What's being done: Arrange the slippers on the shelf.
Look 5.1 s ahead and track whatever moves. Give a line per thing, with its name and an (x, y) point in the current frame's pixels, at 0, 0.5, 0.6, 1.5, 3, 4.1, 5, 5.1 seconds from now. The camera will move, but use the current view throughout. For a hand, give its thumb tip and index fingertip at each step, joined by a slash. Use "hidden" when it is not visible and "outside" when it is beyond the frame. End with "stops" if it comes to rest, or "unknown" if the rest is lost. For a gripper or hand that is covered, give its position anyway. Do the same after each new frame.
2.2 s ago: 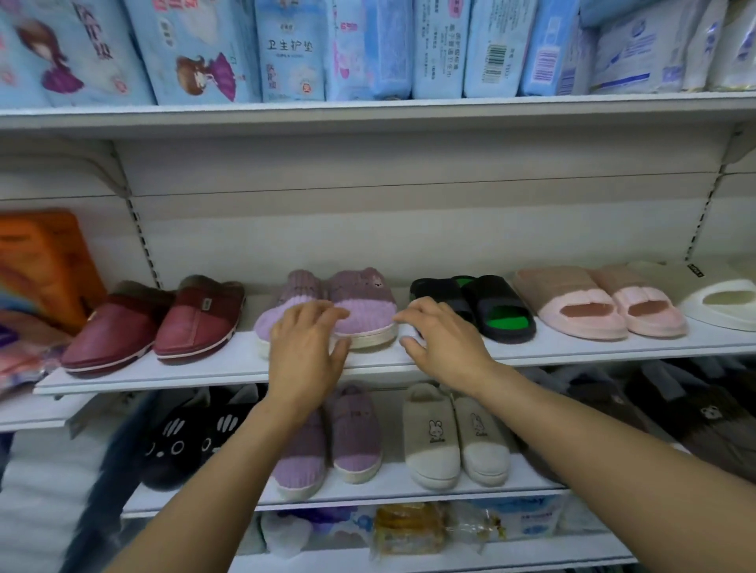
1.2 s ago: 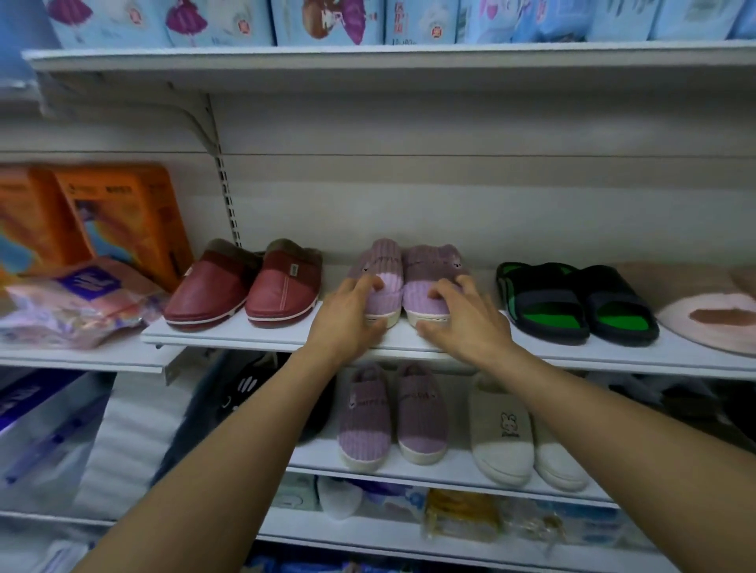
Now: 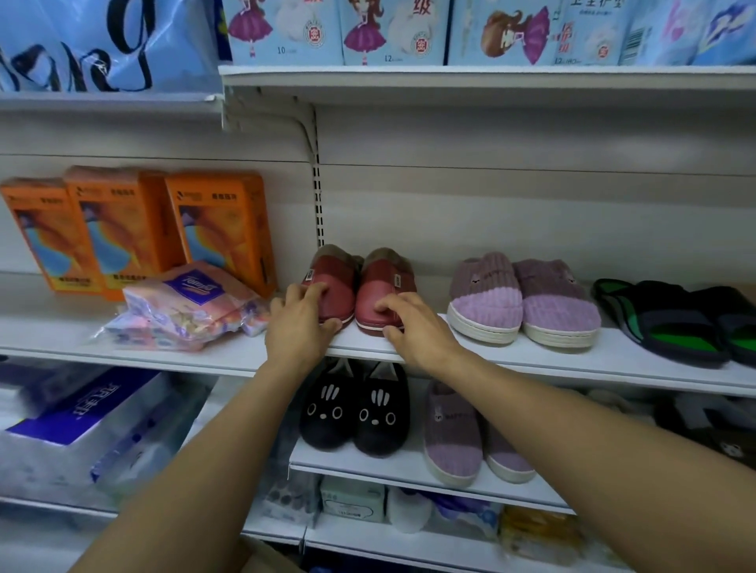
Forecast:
small purple ribbed slipper: (452, 435) (452, 435) (452, 435) (458, 426) (467, 428) stops
small purple ribbed slipper: (508, 456) (508, 456) (508, 456) (508, 425) (490, 420) stops
cream bunny slipper: (667, 473) (667, 473) (667, 473) (667, 473) (660, 442) (644, 447) stops
small brown bear slipper: hidden hidden hidden (739, 462) (739, 462) (739, 462) (729, 455) (726, 452)
left hand: (336, 317)/(321, 281) (348, 328)/(333, 292) (359, 335)/(351, 303) (471, 474)/(444, 431) (615, 502)/(580, 453) (678, 505)/(662, 472) outside outside
right hand: (387, 330)/(375, 308) (395, 337)/(388, 308) (409, 344)/(398, 321) (523, 465)/(525, 435) (653, 493)/(645, 452) (747, 527)/(722, 499) outside outside

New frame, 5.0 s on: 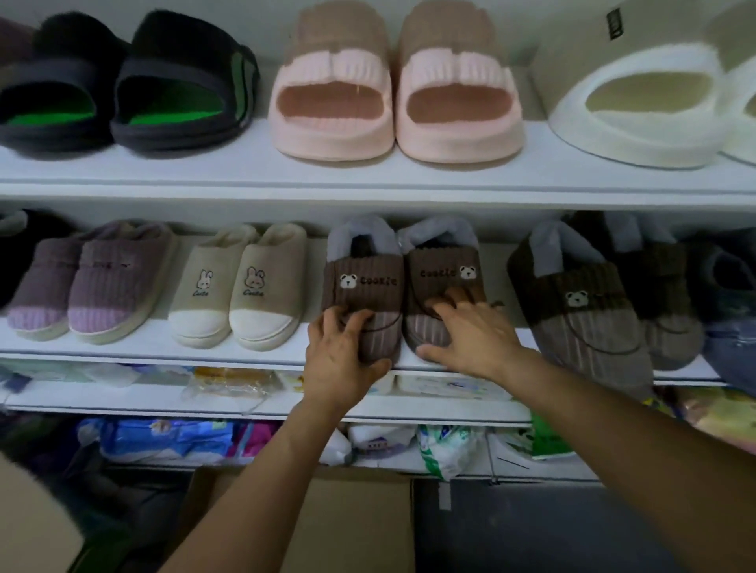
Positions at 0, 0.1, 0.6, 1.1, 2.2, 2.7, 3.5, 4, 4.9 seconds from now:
large brown bear slipper: (579, 307) (579, 307) (579, 307) (579, 307) (570, 302) (553, 292) (550, 289) (581, 283) (598, 303)
large brown bear slipper: (656, 289) (656, 289) (656, 289) (656, 289) (660, 295) (633, 302) (620, 301) (657, 300) (651, 302)
gray-purple plush slipper: (723, 313) (723, 313) (723, 313) (723, 313) (723, 313) (723, 313) (723, 313) (723, 313) (745, 313)
left hand: (385, 363)/(365, 315) (387, 355)/(366, 309) (390, 356)/(371, 306) (389, 345)/(376, 307) (659, 378)/(626, 315) (640, 368)/(597, 292) (621, 367)/(583, 291) (702, 358)/(678, 307) outside
right hand: (419, 348)/(425, 297) (421, 334)/(427, 294) (414, 320)/(417, 264) (453, 329)/(446, 312) (704, 312)/(686, 278) (645, 282)/(637, 249) (649, 289)/(639, 255) outside/(747, 308) outside

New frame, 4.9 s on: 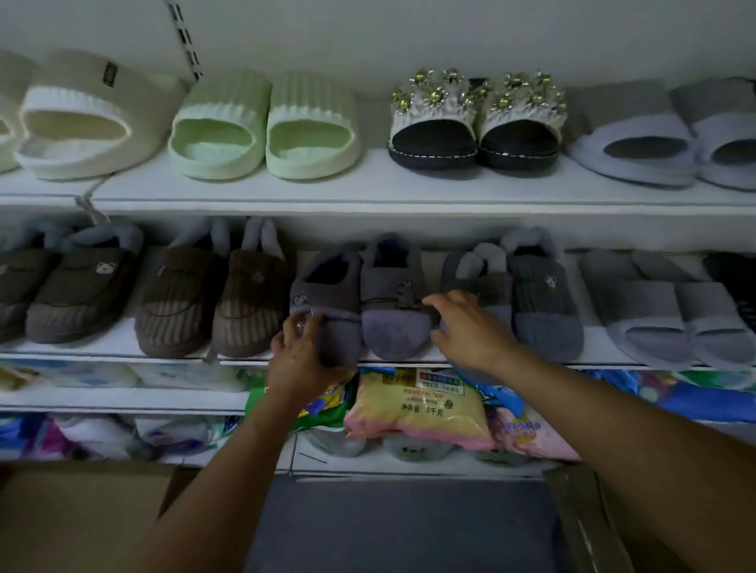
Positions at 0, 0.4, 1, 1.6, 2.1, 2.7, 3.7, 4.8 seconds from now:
gray-purple plush slipper: (327, 302) (333, 292) (344, 288) (341, 297) stops
gray ribbed bear slipper: (478, 289) (478, 289) (478, 289) (484, 313) (482, 308) (508, 296) (515, 306) (515, 306)
gray ribbed bear slipper: (543, 295) (543, 295) (543, 295) (547, 279) (537, 298) (570, 304) stops
light gray slide sandal: (635, 307) (635, 307) (635, 307) (635, 307) (635, 307) (635, 307) (627, 303) (668, 297)
light gray slide sandal: (706, 313) (706, 313) (706, 313) (706, 313) (706, 313) (706, 313) outside (715, 307)
left hand: (355, 373)/(320, 316) (350, 363)/(327, 294) (360, 351)/(339, 285) (469, 337)/(462, 291) (517, 349)/(471, 299) (543, 344)/(501, 295) (698, 392)/(681, 312) outside
right hand: (433, 329)/(426, 297) (372, 297)/(384, 271) (383, 294)/(394, 279) (509, 298)/(497, 279) (538, 300)/(559, 256) (555, 285)/(548, 277) (715, 343)/(701, 297) outside

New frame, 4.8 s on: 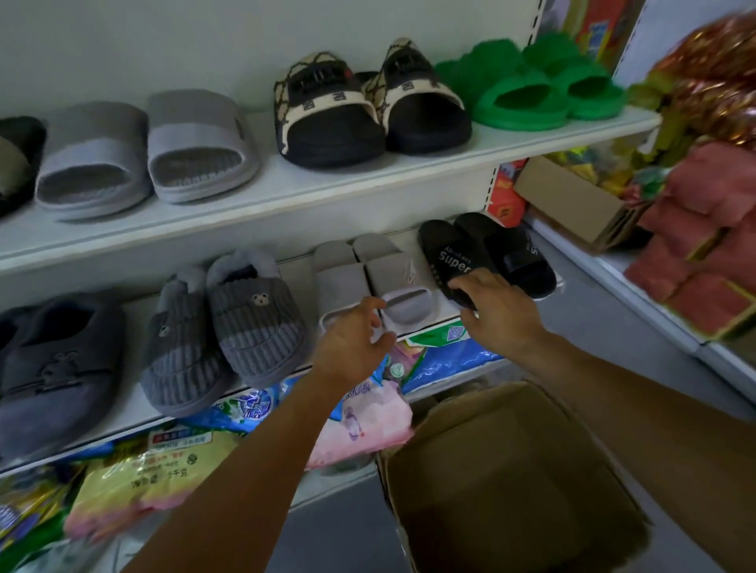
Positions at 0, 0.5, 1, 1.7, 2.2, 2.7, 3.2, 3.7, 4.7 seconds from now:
black Super slide sandal: (510, 254) (521, 251) (510, 253) (498, 249) (498, 240) stops
left hand: (393, 331)/(384, 304) (511, 316)/(492, 286) (505, 323)/(489, 292) (495, 305)/(489, 287) (414, 336)/(401, 310) (369, 338)/(373, 330) (359, 341)/(362, 326) (358, 338)/(364, 328) (206, 383)/(160, 362)
right hand: (465, 310)/(454, 283) (569, 292)/(548, 266) (561, 304)/(541, 271) (540, 288)/(526, 271) (471, 314)/(461, 302) (420, 324)/(410, 315) (427, 322)/(410, 309) (440, 334)/(422, 321) (255, 360)/(285, 317)

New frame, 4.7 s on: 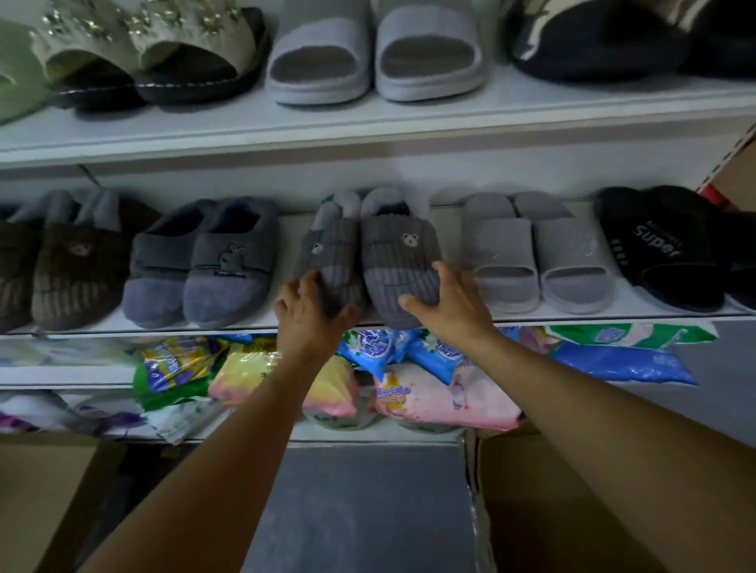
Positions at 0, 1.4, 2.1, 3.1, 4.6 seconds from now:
gray-purple plush slipper: (163, 265) (163, 265) (163, 265) (166, 263) (141, 259)
gray-purple plush slipper: (232, 262) (232, 262) (232, 262) (217, 261) (185, 256)
gray ribbed bear slipper: (332, 254) (319, 255) stops
left hand: (351, 307)/(314, 276) (324, 291)/(298, 249) (326, 312)/(313, 248) (156, 331)/(145, 286) (4, 315)/outside
right hand: (402, 299)/(436, 264) (365, 295)/(420, 249) (358, 301)/(403, 246) (200, 328)/(209, 276) (69, 321)/(85, 278)

